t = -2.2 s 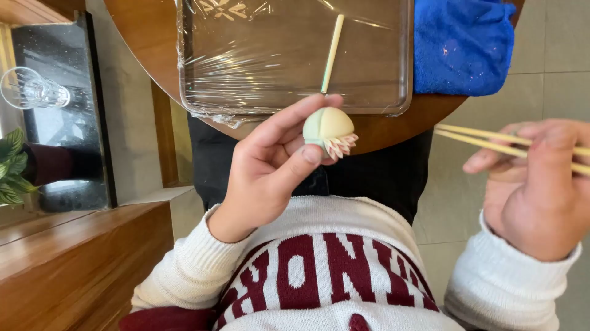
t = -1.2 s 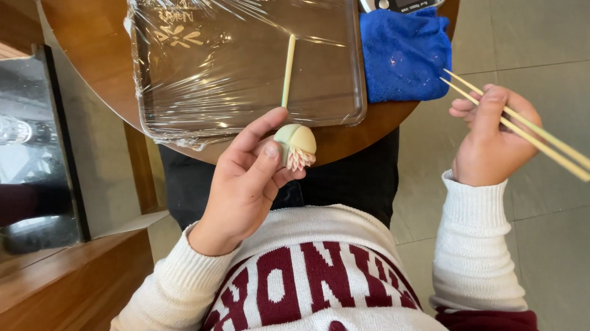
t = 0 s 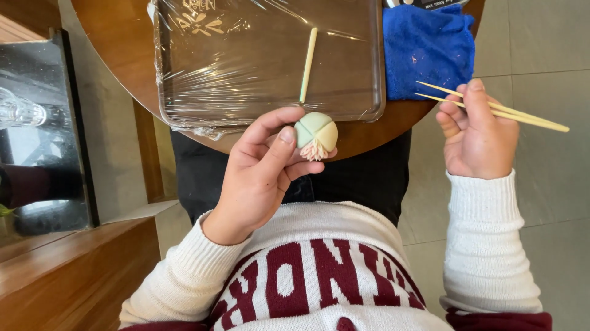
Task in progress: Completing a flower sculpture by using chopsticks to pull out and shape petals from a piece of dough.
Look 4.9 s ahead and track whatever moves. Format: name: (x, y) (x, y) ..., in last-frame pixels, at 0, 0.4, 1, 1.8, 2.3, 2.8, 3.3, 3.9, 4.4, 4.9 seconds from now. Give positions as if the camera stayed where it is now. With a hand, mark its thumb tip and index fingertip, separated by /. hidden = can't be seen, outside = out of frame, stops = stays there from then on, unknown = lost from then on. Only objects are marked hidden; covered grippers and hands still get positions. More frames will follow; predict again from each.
pastel dough flower: (316, 135) (327, 138) (313, 136) (315, 143) (388, 223) (339, 179) (312, 155) (334, 186) (339, 195) (335, 197)
pair of pointed wooden chopsticks: (493, 109) (494, 112) (484, 161) (457, 157) (390, 164) (457, 120) (440, 87) (460, 225) (454, 250) (448, 260)
left hand: (285, 131)/(303, 108) (295, 153)/(309, 109) (314, 164)/(297, 106) (316, 174)/(302, 110) (367, 246)/(381, 180) (330, 204)/(329, 141) (312, 183)/(302, 125) (330, 213)/(321, 153) (333, 221)/(329, 163) (329, 221)/(326, 162)
right hand: (478, 84)/(465, 89) (488, 85)/(473, 92) (492, 148)/(474, 148) (391, 140)/(386, 139) (326, 153)/(328, 140) (372, 105)/(372, 101) (366, 83)/(368, 83) (498, 239)/(478, 230) (452, 236)/(471, 242) (434, 234)/(449, 242)

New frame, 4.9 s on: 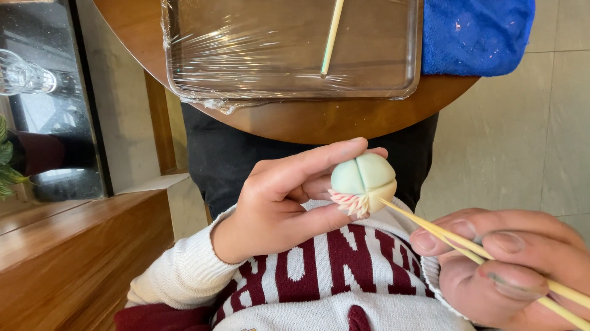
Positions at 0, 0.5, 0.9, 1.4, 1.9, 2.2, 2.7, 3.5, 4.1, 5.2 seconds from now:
pastel dough flower: (363, 184) (364, 186) (363, 186) (363, 186) (361, 187) (355, 182) (355, 180) (357, 187) (357, 190) (358, 200)
pair of pointed wooden chopsticks: (491, 262) (488, 264) (486, 264) (482, 261) (490, 263) (497, 237) (492, 229) (483, 228) (482, 227) (484, 231)
left hand: (354, 210)/(355, 144) (355, 210)/(356, 147) (354, 211)/(355, 147) (354, 212)/(354, 145) (351, 212)/(355, 153) (348, 204)/(343, 157) (363, 195)/(357, 142) (369, 204)/(360, 152) (369, 205)/(360, 155) (369, 219)/(360, 165)
right hand: (474, 230)/(496, 242) (460, 238)/(484, 233) (484, 251)/(488, 236) (466, 245)/(486, 224) (500, 266)/(505, 240) (550, 247)/(514, 227) (534, 220)/(500, 203) (524, 217)/(490, 205) (520, 213)/(483, 202) (524, 218)/(485, 215)

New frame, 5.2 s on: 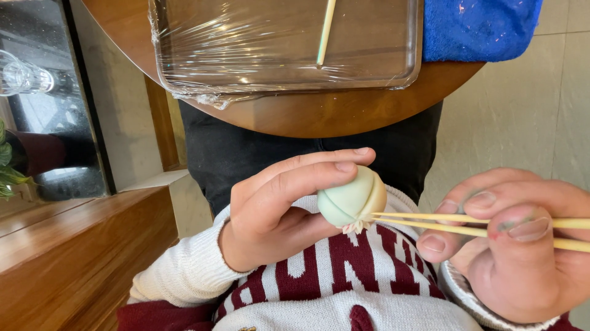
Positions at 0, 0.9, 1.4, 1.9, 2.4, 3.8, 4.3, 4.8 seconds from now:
pastel dough flower: (352, 198) (354, 200) (355, 196) (355, 193) (352, 189) (343, 142) (341, 122) (345, 130)
pair of pointed wooden chopsticks: (489, 227) (491, 232) (492, 231) (496, 234) (494, 231) outside (538, 157) (552, 161)
left hand: (365, 216)/(353, 161) (368, 217)/(355, 164) (369, 216)/(356, 160) (365, 213)/(353, 157) (366, 208)/(354, 151) (341, 178)/(335, 101) (335, 157)/(331, 80) (337, 162)/(332, 91)
right hand: (531, 214)/(489, 210) (524, 221)/(496, 209) (533, 218)/(500, 203) (487, 216)/(502, 221) (499, 218)/(503, 218) outside/(570, 63) (489, 93)/(504, 98) (567, 157)/(544, 144)

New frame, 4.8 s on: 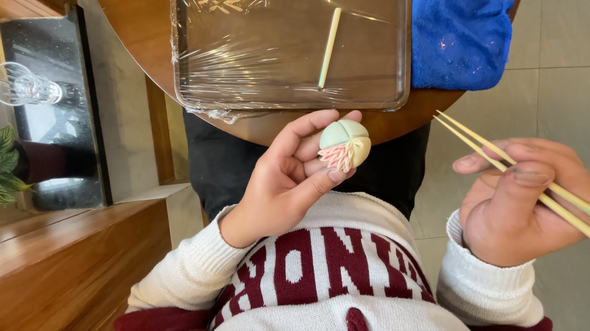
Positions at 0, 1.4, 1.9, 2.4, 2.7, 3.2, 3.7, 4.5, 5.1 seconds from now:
pastel dough flower: (345, 144) (342, 150) (353, 161) (360, 178) (361, 181) stops
pair of pointed wooden chopsticks: (518, 174) (494, 185) (490, 204) (487, 248) (483, 249) (479, 246) stops
left hand: (337, 172)/(334, 111) (342, 184)/(335, 121) (352, 197)/(341, 127) (360, 216)/(348, 140) (362, 217)/(349, 148) stops
right hand: (529, 169)/(512, 160) (505, 174)/(478, 170) (501, 197)/(479, 184) (472, 240)/(499, 224) (461, 239)/(492, 230) (475, 252)/(496, 227) (483, 254)/(492, 221) (483, 253)/(490, 221) (483, 256)/(487, 224)

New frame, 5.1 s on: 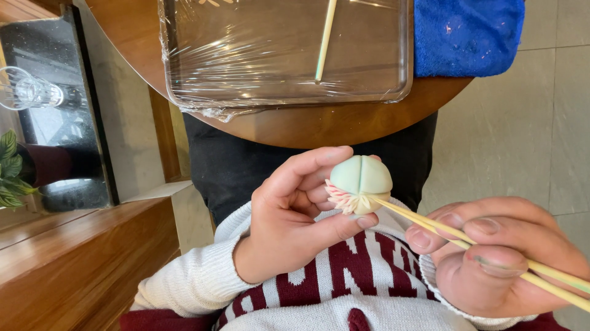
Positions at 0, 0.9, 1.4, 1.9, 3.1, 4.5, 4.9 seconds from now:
pastel dough flower: (360, 184) (344, 177) (343, 180) (343, 182) (342, 191) (344, 198) (345, 197)
pair of pointed wooden chopsticks: (485, 251) (487, 231) (483, 232) stops
left hand: (361, 222)/(345, 149) (358, 205)/(319, 159) (355, 206)/(317, 163) (352, 209)/(317, 166) (357, 215)/(316, 169) (357, 223)/(316, 178) (362, 222)/(319, 177)
right hand: (492, 264)/(497, 226) (513, 229)/(492, 208) (512, 223)/(480, 215) (507, 229)/(471, 218) (500, 220)/(467, 213) (499, 216)/(474, 215) (497, 221)/(469, 218)

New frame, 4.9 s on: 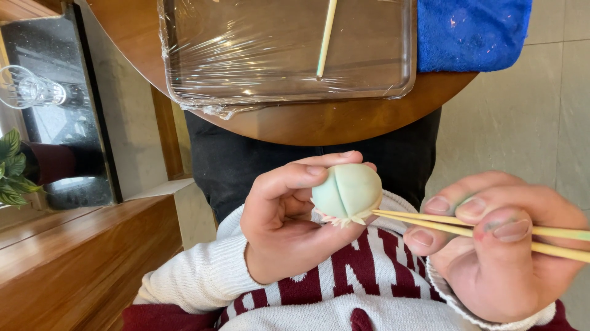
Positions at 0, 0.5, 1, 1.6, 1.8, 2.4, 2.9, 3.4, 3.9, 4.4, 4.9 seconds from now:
pastel dough flower: (347, 194) (350, 185) (348, 184) (344, 160) (344, 146) (348, 139) (341, 143) (358, 156) (370, 178) stops
pair of pointed wooden chopsticks: (484, 230) (490, 232) (487, 234) (524, 167) (586, 100) (570, 107) (548, 113) (509, 202) (503, 233) (498, 229) (495, 226)
left hand: (364, 220)/(319, 173) (364, 215)/(324, 168) (363, 213)/(323, 166) (360, 192)/(323, 137) (357, 177)/(329, 116) (360, 178)/(339, 109) (307, 132)/(333, 107) (330, 158)/(356, 115) (337, 180)/(370, 143) stops
right hand: (502, 218)/(473, 215) (504, 223)/(481, 212) (514, 226)/(492, 210) (577, 180)/(544, 183) outside/(583, 73) (566, 78)/(543, 84) (575, 113)/(552, 113) (561, 201)/(516, 198) (543, 247)/(512, 207) (541, 249)/(517, 208) (529, 237)/(510, 207)

